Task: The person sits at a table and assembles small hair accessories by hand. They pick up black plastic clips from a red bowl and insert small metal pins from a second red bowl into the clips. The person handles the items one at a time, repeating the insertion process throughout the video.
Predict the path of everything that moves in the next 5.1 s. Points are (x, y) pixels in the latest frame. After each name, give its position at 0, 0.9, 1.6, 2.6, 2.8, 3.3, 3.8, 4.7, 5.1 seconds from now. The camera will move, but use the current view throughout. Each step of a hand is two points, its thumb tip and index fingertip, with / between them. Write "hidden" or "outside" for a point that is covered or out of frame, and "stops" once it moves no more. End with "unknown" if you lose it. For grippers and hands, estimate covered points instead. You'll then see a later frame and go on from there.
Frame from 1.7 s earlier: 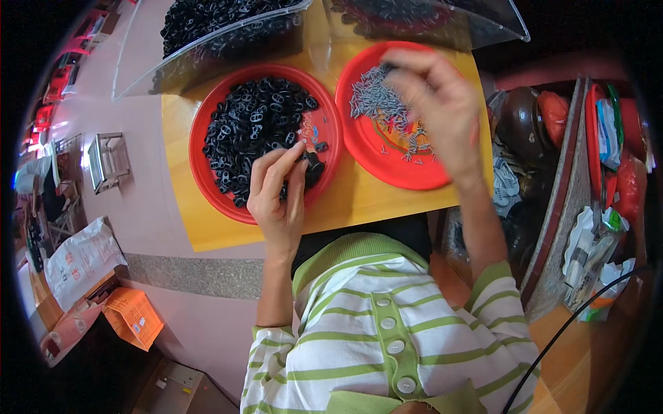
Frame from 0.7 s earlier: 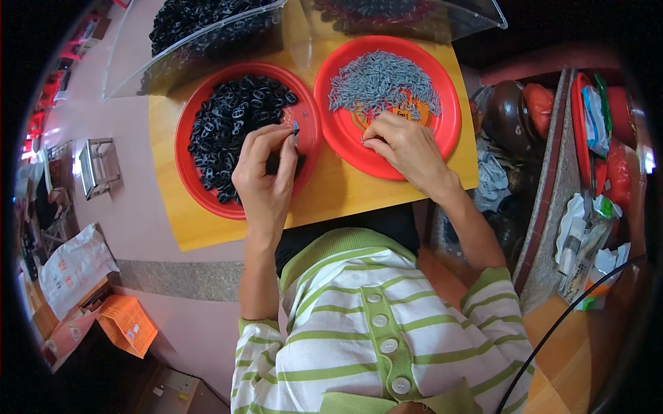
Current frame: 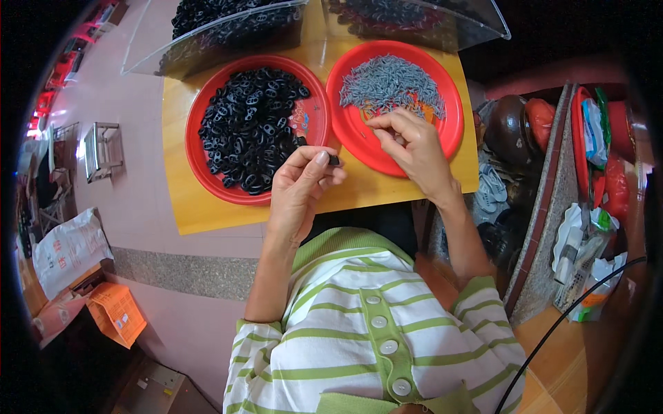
black plastic clip half: (333, 160) (331, 160) (323, 160) (319, 162) (315, 158) (310, 159) (286, 154) (284, 148) (309, 146)
black plastic clip half: hidden hidden hidden hidden hidden hidden hidden (305, 127) (329, 134)
small metal pin: hidden (335, 153) (326, 152) (323, 158) (321, 156) (314, 157) (291, 152) (308, 148) (316, 146)
left hand: (321, 155)/(331, 153) (323, 163)/(329, 157) (316, 163)/(326, 154) (312, 165)/(322, 159) (308, 161)/(317, 155) (307, 163)/(313, 155) (281, 158)/(287, 149) (279, 154)/(284, 143) (305, 150)/(309, 138)
right hand: (382, 136)/(378, 124) (344, 149)/(338, 145) (338, 151)/(333, 147) (331, 160)/(328, 156) (333, 157)/(330, 149) (322, 159)/(326, 152) (298, 122)/(293, 117) (310, 133)/(303, 122) (337, 137)/(330, 124)

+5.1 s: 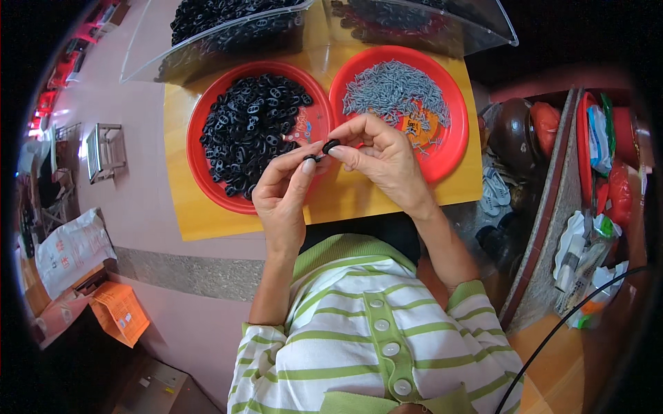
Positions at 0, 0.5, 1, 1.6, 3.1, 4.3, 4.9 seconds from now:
black plastic clip half: (330, 146) (343, 150) (335, 154) (328, 157) (321, 159) (326, 158) hidden
left hand: (307, 163)/(310, 151) (314, 164)/(319, 157) (315, 164)/(319, 160) (316, 166)/(320, 159) (304, 162)/(316, 161) (311, 163)/(314, 148) (291, 134)/(281, 124)
right hand: (339, 150)/(332, 136) (350, 155)/(345, 138) (346, 160)/(338, 144) (338, 162)/(332, 147) (327, 174)/(325, 144) (331, 161)/(330, 149) (438, 28)/(442, 17)

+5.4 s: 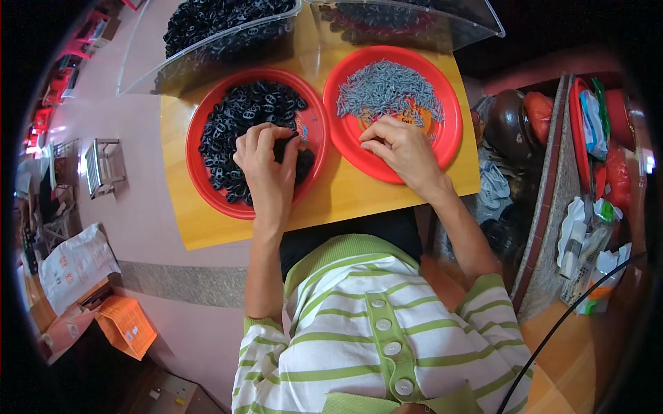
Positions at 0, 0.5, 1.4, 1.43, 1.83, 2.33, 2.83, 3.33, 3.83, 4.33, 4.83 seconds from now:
black plastic clip half: hidden hidden hidden hidden (291, 128) (314, 160) (325, 158) (313, 155) (322, 155) (319, 154) (317, 153)
small metal pin: hidden hidden hidden hidden hidden (374, 139) (333, 159) (338, 153) (329, 151) (325, 152) (324, 151)
left hand: (295, 141)/(285, 134) (300, 141)/(297, 132) (293, 127)/(288, 122) (293, 126)/(288, 121) (297, 127)/(292, 121) (310, 166)/(309, 154) (320, 165)/(319, 149) (308, 160)/(313, 155) stops
right hand: (368, 143)/(370, 138) (370, 144)/(369, 140) (377, 140)/(376, 137) (377, 141)/(377, 138) (371, 140)/(374, 138) (388, 147)/(384, 139) (348, 165)/(343, 157) (348, 156)/(345, 149) (341, 154)/(336, 146) (335, 152)/(330, 149) (334, 153)/(328, 148)

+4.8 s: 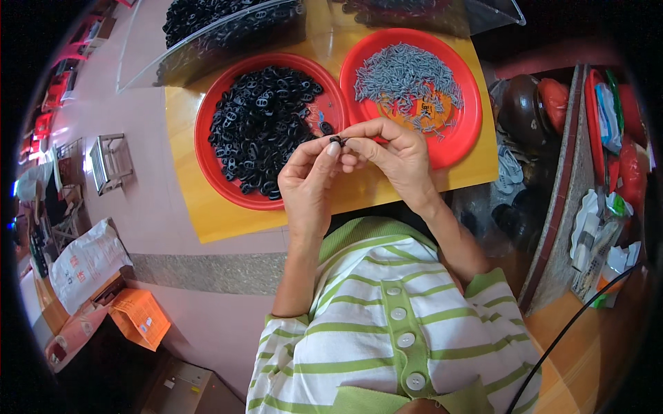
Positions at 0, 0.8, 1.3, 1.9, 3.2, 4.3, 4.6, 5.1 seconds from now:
black plastic clip half: (336, 141) (311, 151) (310, 153) (322, 146) (332, 142) stops
black plastic clip half: (326, 128) (326, 128) (334, 127) (344, 124) (349, 135) (343, 141) (343, 139) (338, 144)
small metal pin: (343, 140) (317, 150) hidden hidden hidden hidden hidden hidden
left hand: (331, 148)/(335, 140) (309, 158)/(312, 148) (305, 161)/(307, 151) (322, 152)/(320, 135) (332, 144)/(332, 138) (334, 152)/(335, 143) (336, 152)/(337, 140) (324, 151)/(333, 147)
right hand: (354, 142)/(347, 136) (343, 134)/(343, 129) (331, 129)/(331, 123) (354, 124)/(350, 115) (358, 134)/(355, 124) (353, 144)/(344, 132) (355, 145)/(345, 132) (345, 156)/(338, 134)

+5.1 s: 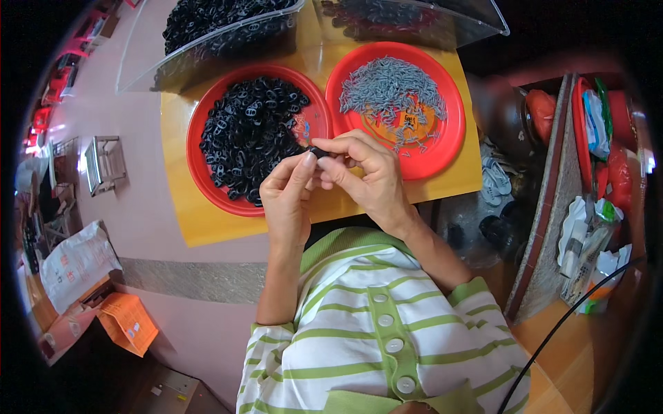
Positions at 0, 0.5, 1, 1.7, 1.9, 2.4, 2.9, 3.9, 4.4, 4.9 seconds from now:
black plastic clip half: (317, 152) (316, 154) (325, 177) outside hidden hidden hidden hidden hidden hidden
black plastic clip half: (321, 153) (317, 154) (327, 177) outside hidden hidden hidden hidden hidden hidden
black plastic clip half: hidden hidden hidden hidden hidden (303, 136) (309, 155) (303, 158) (289, 158) (303, 159)
black plastic clip half: hidden hidden hidden hidden hidden hidden hidden (303, 120) (306, 139) (307, 156)
left hand: (308, 160)/(317, 156) (302, 158)/(308, 148) (317, 182)/(318, 170) (293, 128)/(288, 122) (295, 130)/(286, 125) (302, 143)/(296, 135) (301, 165)/(299, 159) (302, 165)/(300, 159) (286, 163)/(284, 160) (306, 173)/(299, 153)
right hand: (328, 164)/(321, 143) (324, 171)/(322, 145) (328, 191)/(332, 170) (421, 10)/outside (441, 3)/outside (417, 144)/(423, 139) (367, 136)/(374, 134) (313, 117)/(313, 121) (320, 143)/(323, 134) (327, 163)/(322, 151)

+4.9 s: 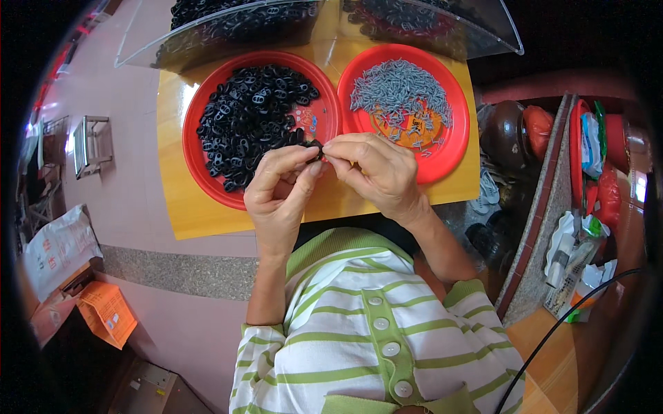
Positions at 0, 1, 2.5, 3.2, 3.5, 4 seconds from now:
black plastic clip half: (313, 153) (310, 161) (318, 164) (329, 171) (337, 171) (353, 177)
black plastic clip half: (319, 151) (317, 156) (324, 130) stops
left hand: (315, 168)/(310, 147) (314, 168)/(306, 151) (316, 169)/(314, 158) (328, 176)/(330, 163) (330, 174)/(338, 162) (352, 182)/(358, 167)
right hand: (337, 160)/(335, 147) (329, 158)/(329, 149) (381, 139)/(384, 135) (391, 137)/(389, 130) (396, 136)/(393, 127) (384, 138)/(380, 128)

